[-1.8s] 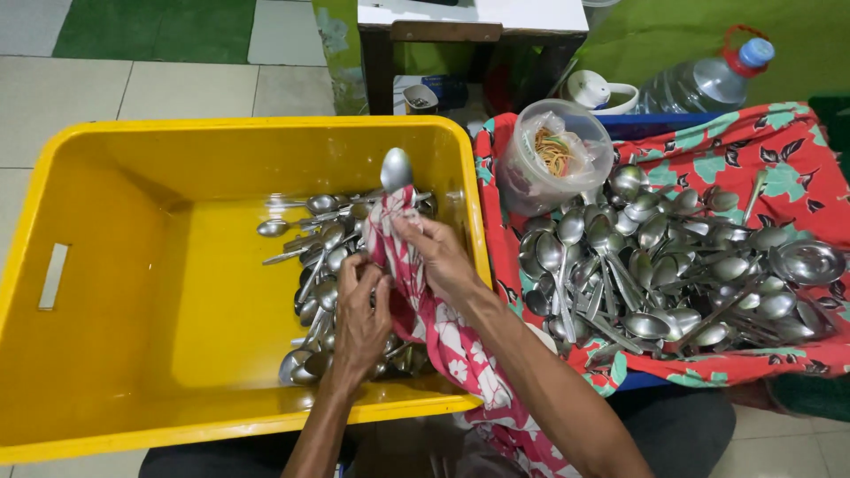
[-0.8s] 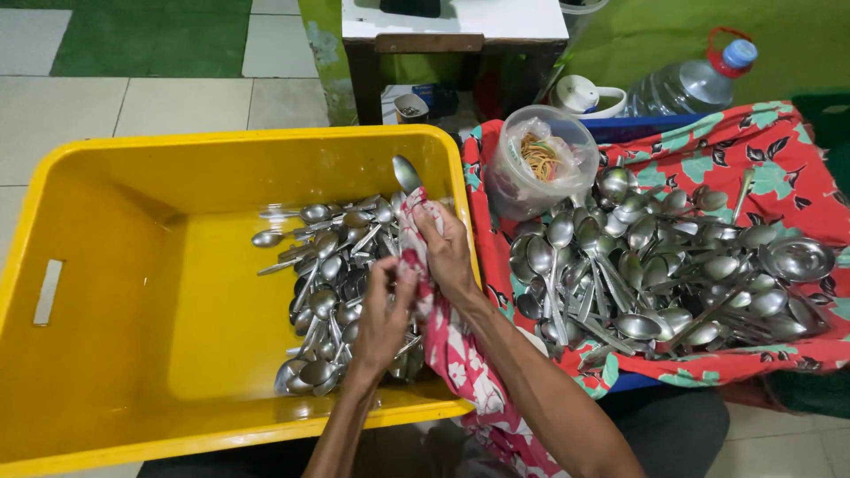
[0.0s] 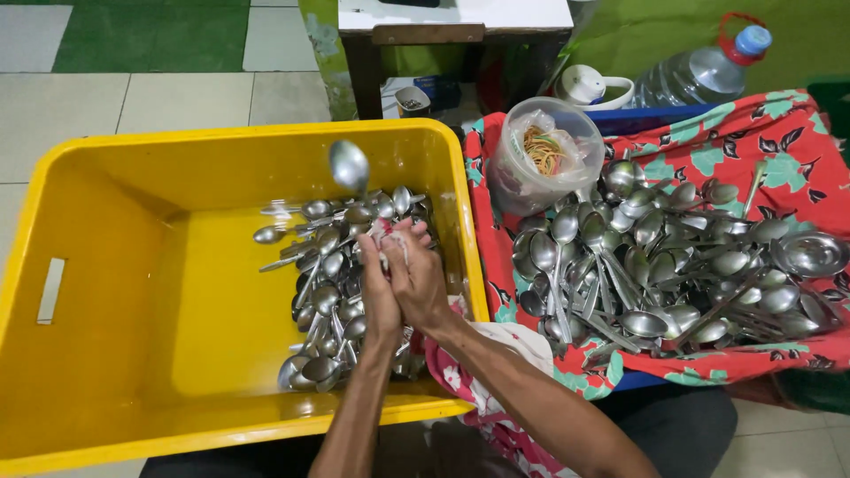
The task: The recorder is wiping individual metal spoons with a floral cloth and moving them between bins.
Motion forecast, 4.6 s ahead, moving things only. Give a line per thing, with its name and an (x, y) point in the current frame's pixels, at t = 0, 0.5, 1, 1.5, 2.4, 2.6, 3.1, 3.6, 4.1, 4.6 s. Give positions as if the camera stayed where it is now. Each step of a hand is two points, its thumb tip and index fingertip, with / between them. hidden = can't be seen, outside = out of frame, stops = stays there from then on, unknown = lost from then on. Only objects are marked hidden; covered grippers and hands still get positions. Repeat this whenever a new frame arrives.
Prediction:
pink and white floral cloth: (478, 378) (464, 367) (451, 362) (447, 340) (444, 340) (444, 341) (451, 369) (457, 371) (447, 375) (453, 379)
metal spoon: (361, 202) (374, 193) (287, 228) (370, 267) (388, 270) (389, 265) (359, 281) (330, 265) (325, 282) (327, 250)
left hand: (373, 234)/(403, 218) (365, 259)/(365, 245) (287, 228)/(310, 223) (355, 286)/(379, 279) (386, 285)/(401, 285) (388, 289)/(393, 314) (314, 226)/(344, 212) (296, 221)/(329, 203) (273, 233)/(308, 228) (327, 241)/(351, 230)
right hand: (380, 244)/(378, 262) (386, 226)/(388, 248) (376, 246)/(380, 237) (388, 215)/(384, 211) (383, 236)/(375, 232) (374, 248)/(383, 263) (379, 251)/(373, 262) (353, 307)/(348, 293) (353, 303)/(358, 319) (361, 277)/(365, 305)

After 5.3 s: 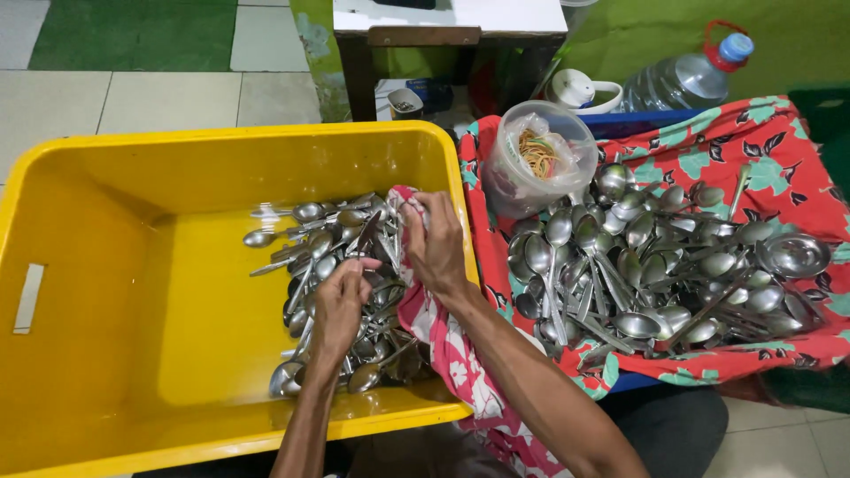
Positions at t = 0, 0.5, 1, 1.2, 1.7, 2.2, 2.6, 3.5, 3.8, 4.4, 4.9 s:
pink and white floral cloth: (452, 352) (447, 355) (454, 372) (452, 363) (441, 376) (430, 367) (425, 333) (467, 350) (467, 352) (455, 341) (454, 353)
metal spoon: (360, 258) (370, 258) (366, 303) (339, 277) (327, 270) hidden hidden hidden hidden hidden hidden
left hand: (353, 270)/(378, 269) (377, 275)/(380, 262) (317, 245)/(343, 232) (302, 243)/(343, 223) (283, 228)/(313, 233) (366, 133)/(303, 64) (343, 266)/(357, 280) (300, 281)/(295, 283) (301, 285)/(289, 281) (301, 284)/(293, 285) (269, 271)/(268, 253)
right hand: (411, 209)/(411, 202) (372, 228)/(385, 212) (366, 250)/(365, 259) (343, 273)/(332, 250) (340, 311)/(340, 314) (352, 294)/(346, 276) (383, 252)/(375, 244) (418, 210)/(413, 199) (426, 218)/(418, 208) (407, 223)/(413, 224) (401, 227)/(409, 215)

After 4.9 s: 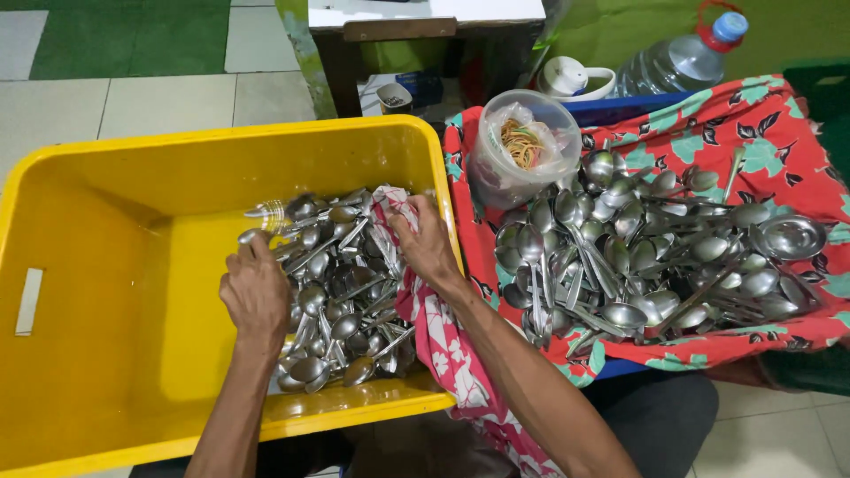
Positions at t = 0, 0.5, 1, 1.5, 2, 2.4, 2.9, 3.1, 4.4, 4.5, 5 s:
pink and white floral cloth: (445, 345) (461, 374) (466, 371) (435, 333) (436, 336) (455, 365) (435, 333) (434, 341) (444, 370) stops
metal spoon: hidden (352, 261) (358, 262) (365, 249) (365, 245) (355, 257) (363, 239) (359, 226) (343, 257) (340, 250) (354, 218)
left hand: (264, 264)/(262, 246) (354, 271)/(362, 277) (356, 279)/(363, 282) (352, 276)/(367, 284) (358, 273)/(371, 284) (353, 270)/(368, 277) (356, 270)/(375, 278) (357, 271)/(372, 286) (353, 215)/(368, 208) (336, 213)/(376, 224) (332, 213)/(359, 202)
right hand: (392, 219)/(401, 208) (377, 246)/(368, 223) (378, 247)/(369, 233) (393, 207)/(370, 214) (406, 213)/(400, 228) (376, 252)/(364, 229) (421, 204)/(407, 195) (367, 236)/(363, 241) (355, 264)/(369, 284) (352, 267)/(366, 288) (355, 240)/(360, 269)

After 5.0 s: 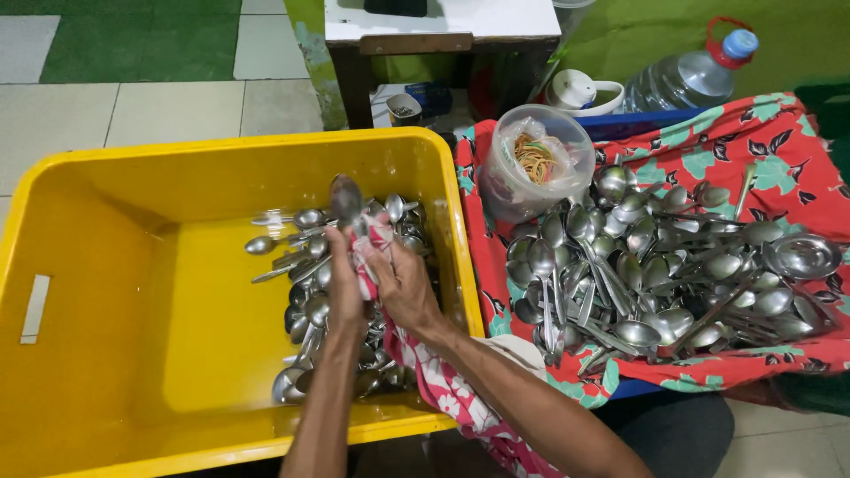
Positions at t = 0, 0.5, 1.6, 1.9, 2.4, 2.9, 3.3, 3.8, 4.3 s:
pink and white floral cloth: (445, 378) (445, 369) (434, 351) (432, 354) (441, 352) (459, 382) (460, 378) (445, 360) (449, 375)
metal spoon: (357, 228) (371, 210) (264, 251) (316, 260) (323, 255) (349, 277) (342, 272) (359, 252) (355, 288)
left hand: (336, 224)/(361, 212) (379, 313)/(386, 307) (262, 247)/(297, 243) (351, 256)/(341, 250) (336, 268)/(343, 252) (348, 292)/(369, 302) (341, 289)/(355, 286) (365, 300)/(363, 274) (315, 235)/(339, 219)
right hand: (358, 251)/(363, 280) (376, 230)/(371, 229) (370, 253)/(361, 266) (395, 253)/(380, 235) (375, 255)/(377, 230) (374, 260)/(360, 248) (378, 252)/(366, 231) (351, 258)/(358, 242) (364, 258)/(351, 270)

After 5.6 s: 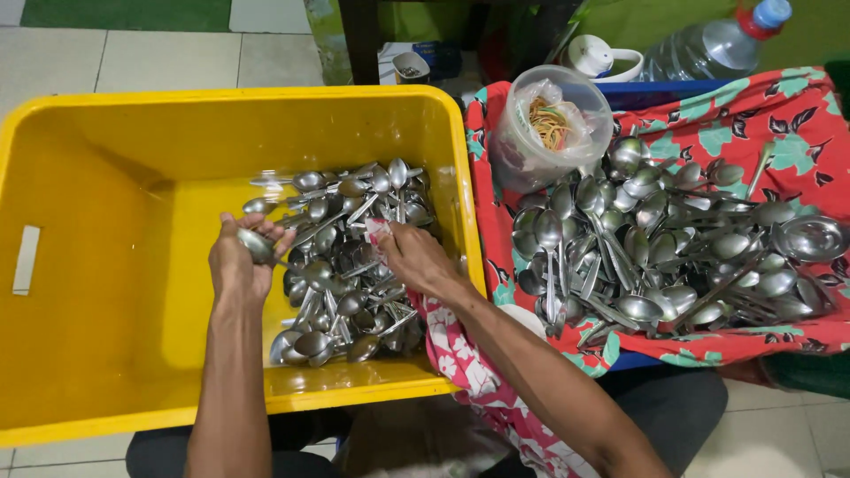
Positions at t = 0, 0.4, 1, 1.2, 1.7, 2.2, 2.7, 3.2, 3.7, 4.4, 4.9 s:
pink and white floral cloth: (465, 361) (469, 369) (461, 358) (458, 349) (455, 340) (462, 353) (462, 347) (456, 348) (463, 361) (455, 357) (458, 346)
metal spoon: hidden hidden hidden hidden hidden (344, 237) (340, 241) (348, 219) (379, 167) (286, 199) (372, 248)
left hand: (227, 215)/(265, 216) (404, 211)/(392, 209) (337, 277)/(327, 289) (316, 239)/(306, 233) (307, 201)/(308, 204) (302, 203)/(307, 208) (300, 206)/(305, 213) (308, 205)/(312, 209) (388, 234)/(412, 229) (311, 205)/(337, 199) (367, 258)/(383, 275)
right hand: (375, 247)/(384, 256) (383, 271)/(391, 277) (385, 236)/(383, 233) (389, 221)/(386, 219) (368, 225)/(361, 223) (368, 264)/(377, 274) (371, 269)/(378, 287) (371, 249)/(372, 267) (390, 205)/(401, 218) (367, 238)/(376, 246) (380, 223)/(382, 216)

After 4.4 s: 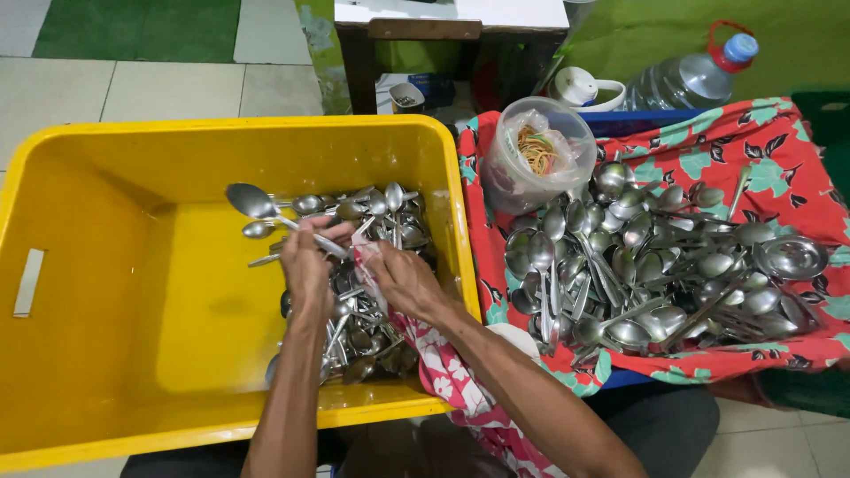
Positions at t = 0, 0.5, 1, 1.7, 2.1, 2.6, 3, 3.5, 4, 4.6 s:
pink and white floral cloth: (452, 372) (455, 362) (456, 362) (454, 358) (452, 353) (448, 355) (445, 354) (452, 360) (443, 351) (449, 357)
metal spoon: (287, 222) (370, 268) (377, 266) (379, 269) (365, 255) (355, 257) (360, 259) (354, 255) (360, 256) (359, 262)
left hand: (311, 227)/(336, 222) (365, 278)/(381, 294) (367, 281)/(382, 297) (371, 285)/(386, 300) (355, 281)/(373, 287) (352, 268)/(362, 285) (360, 277)/(363, 283) (347, 270)/(362, 277) (350, 269)/(366, 283) (359, 291)/(366, 291)
right hand: (364, 257)/(373, 265) (377, 243)/(379, 237) (380, 234)/(383, 229) (383, 225)/(387, 220) (394, 217)/(396, 210) (370, 230)/(372, 229) (375, 227)/(379, 228) (362, 243)/(357, 235) (372, 232)/(369, 226) (364, 244)/(360, 240)

